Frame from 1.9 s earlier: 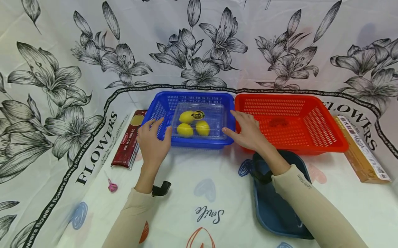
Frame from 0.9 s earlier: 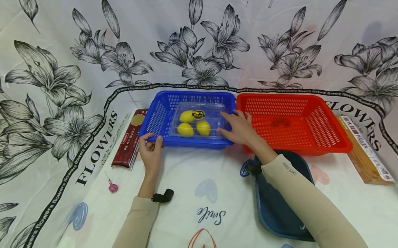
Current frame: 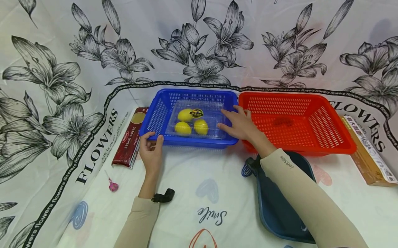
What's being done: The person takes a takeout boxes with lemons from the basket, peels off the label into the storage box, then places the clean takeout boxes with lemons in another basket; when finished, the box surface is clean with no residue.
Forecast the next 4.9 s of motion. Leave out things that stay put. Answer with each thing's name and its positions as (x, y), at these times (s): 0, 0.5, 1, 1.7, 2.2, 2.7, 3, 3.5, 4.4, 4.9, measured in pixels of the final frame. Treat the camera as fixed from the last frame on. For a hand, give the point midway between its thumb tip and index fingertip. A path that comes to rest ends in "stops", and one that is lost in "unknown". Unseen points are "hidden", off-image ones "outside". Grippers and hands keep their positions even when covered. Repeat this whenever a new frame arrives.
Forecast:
clear plastic box of lemons: (197, 119) (195, 120) (194, 119) (194, 120) (197, 118) (202, 115) (205, 113) (217, 115) (216, 157) (216, 176)
round black and gold label: (196, 113) (195, 114) (194, 114) (191, 114) (194, 112) (198, 108) (203, 106) (215, 108) (213, 150) (211, 169)
right hand: (216, 117) (214, 117) (210, 116) (207, 113) (210, 110) (218, 106) (226, 104) (243, 109) (248, 151) (242, 168)

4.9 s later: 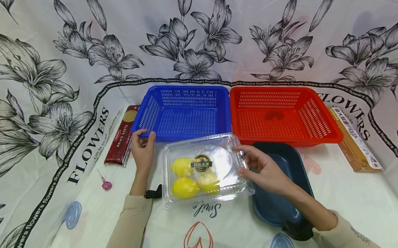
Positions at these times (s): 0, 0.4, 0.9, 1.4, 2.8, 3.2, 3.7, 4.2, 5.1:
left hand: (145, 132) (145, 132) (145, 131) (145, 131) (144, 131) (144, 125) (173, 144) (189, 167) (189, 165)
right hand: (232, 162) (229, 167) (225, 169) (226, 174) (228, 174) (232, 165) (226, 151) (207, 156) (193, 167)

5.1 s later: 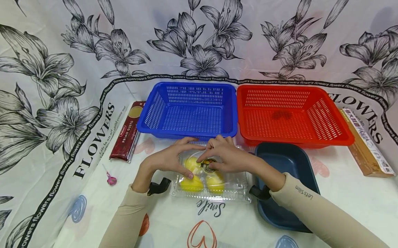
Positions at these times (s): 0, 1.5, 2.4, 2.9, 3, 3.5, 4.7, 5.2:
round black and gold label: (209, 165) (209, 165) (218, 164) (229, 159) (235, 158) (256, 161) (273, 176) (273, 176)
right hand: (199, 166) (201, 166) (211, 160) (225, 154) (230, 153) (251, 156) (267, 171) (272, 165)

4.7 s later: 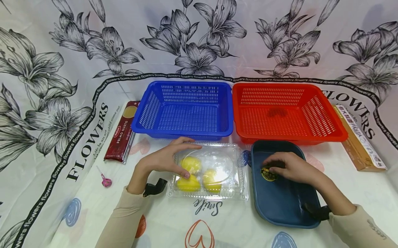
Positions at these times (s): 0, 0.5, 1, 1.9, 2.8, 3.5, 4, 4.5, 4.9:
clear plastic box of lemons: (208, 172) (208, 172) (208, 172) (209, 172) (205, 180) (213, 169) (242, 131) (263, 111) (280, 102)
left hand: (191, 163) (191, 163) (187, 157) (179, 157) (181, 158) (179, 145) (203, 113) (224, 98) (245, 90)
right hand: (263, 169) (268, 163) (296, 133) (328, 124) stops

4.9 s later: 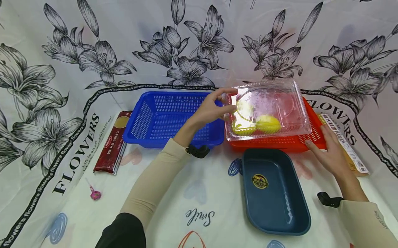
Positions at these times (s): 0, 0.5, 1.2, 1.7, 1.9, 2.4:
clear plastic box of lemons: (266, 111) (265, 114) (264, 121) (267, 122) stops
left hand: (234, 99) (240, 104) (246, 111) (247, 113) (245, 113) (244, 113)

